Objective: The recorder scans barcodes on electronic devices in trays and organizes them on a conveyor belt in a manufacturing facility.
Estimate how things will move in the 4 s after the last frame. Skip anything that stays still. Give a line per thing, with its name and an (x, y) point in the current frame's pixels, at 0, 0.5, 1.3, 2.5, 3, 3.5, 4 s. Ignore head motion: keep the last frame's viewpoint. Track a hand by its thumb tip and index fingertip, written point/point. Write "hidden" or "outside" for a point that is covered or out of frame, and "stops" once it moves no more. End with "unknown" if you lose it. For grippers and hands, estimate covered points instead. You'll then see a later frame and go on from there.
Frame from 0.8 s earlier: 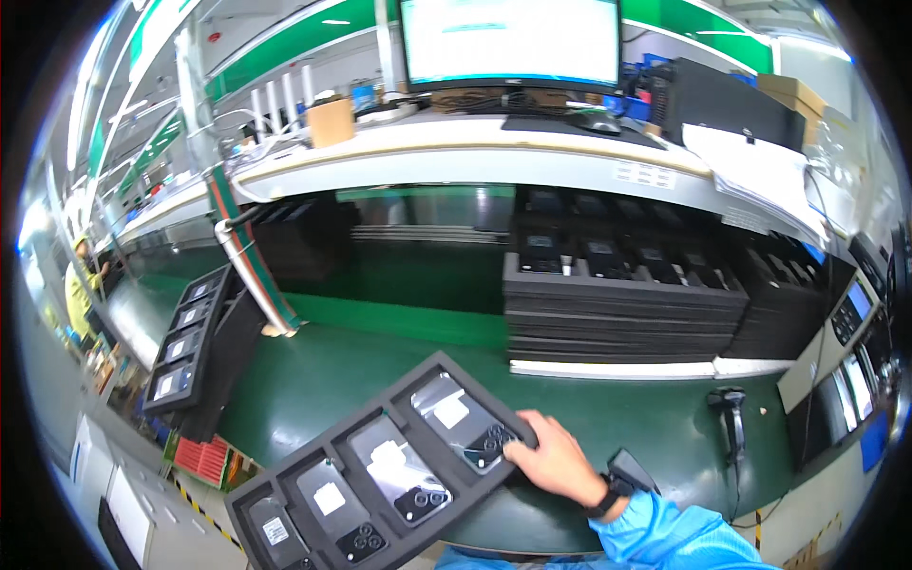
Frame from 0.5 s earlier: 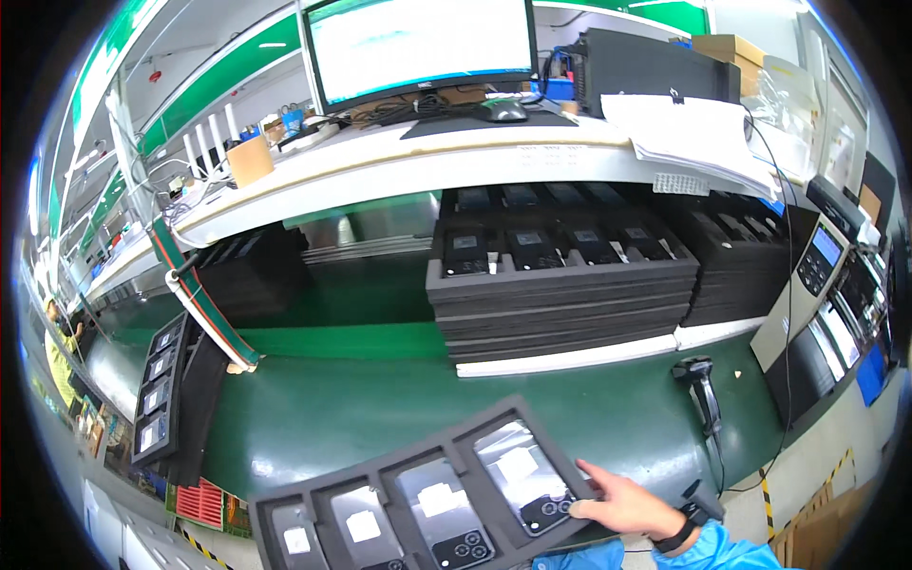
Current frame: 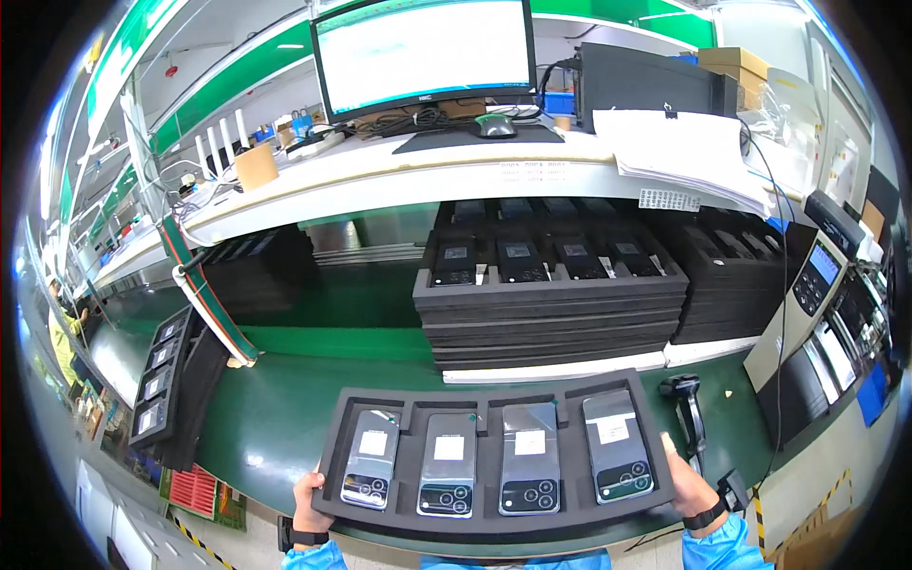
black foam tray holding four phones: (492, 459) (517, 439) (542, 434) hidden hidden hidden hidden
tall stack of black foam phone trays: (259, 274) (259, 274) (259, 274) (259, 274) (289, 275) (332, 276) (226, 289)
left hand: (311, 474)/(336, 458) (348, 461)/(368, 433) (403, 448)/(414, 418) (304, 470)/(294, 443) (369, 354)/(344, 331) (410, 316)/(377, 311) (341, 371)/(315, 365)
right hand: (664, 432)/(629, 442) (695, 408)/(661, 414) (693, 403)/(694, 369) (408, 258)/(415, 251) (445, 260)/(454, 253) (467, 251)/(476, 251) (400, 282)/(397, 292)

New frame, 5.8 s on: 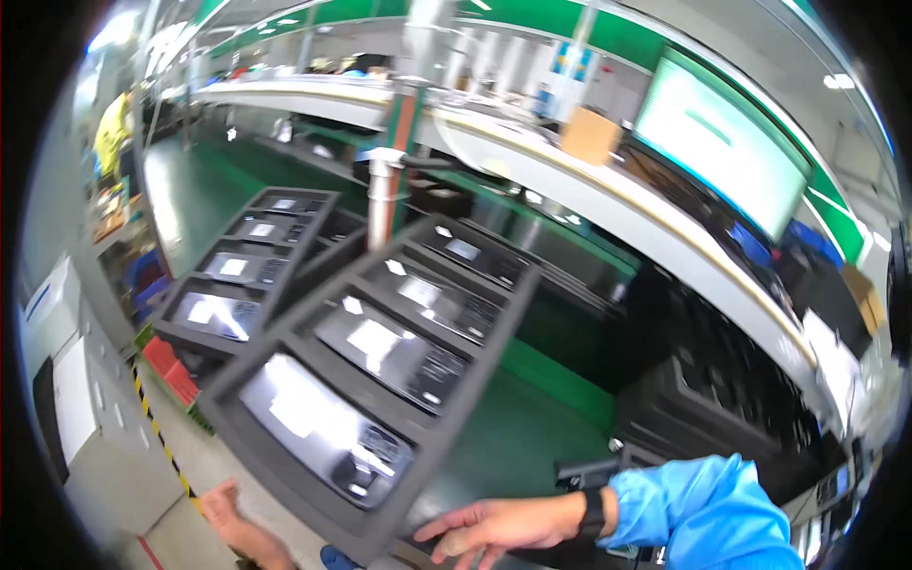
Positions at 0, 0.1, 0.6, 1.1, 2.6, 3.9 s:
black foam tray holding four phones: hidden hidden (671, 526) (679, 519) (655, 499) (655, 499)
black handheld barcode scanner: hidden hidden (740, 530) (740, 530) (736, 537) (717, 527)
left hand: (213, 493)/(226, 489) (217, 527)/(227, 523) (558, 535)/(556, 533) (646, 565)/(676, 541) (704, 500)/(712, 486) (707, 505)/(710, 481)
right hand: (446, 547)/(426, 540) (515, 554)/(473, 538) (737, 560)/(738, 554) (707, 557)/(711, 546) (732, 540)/(710, 534) (711, 534)/(713, 536)

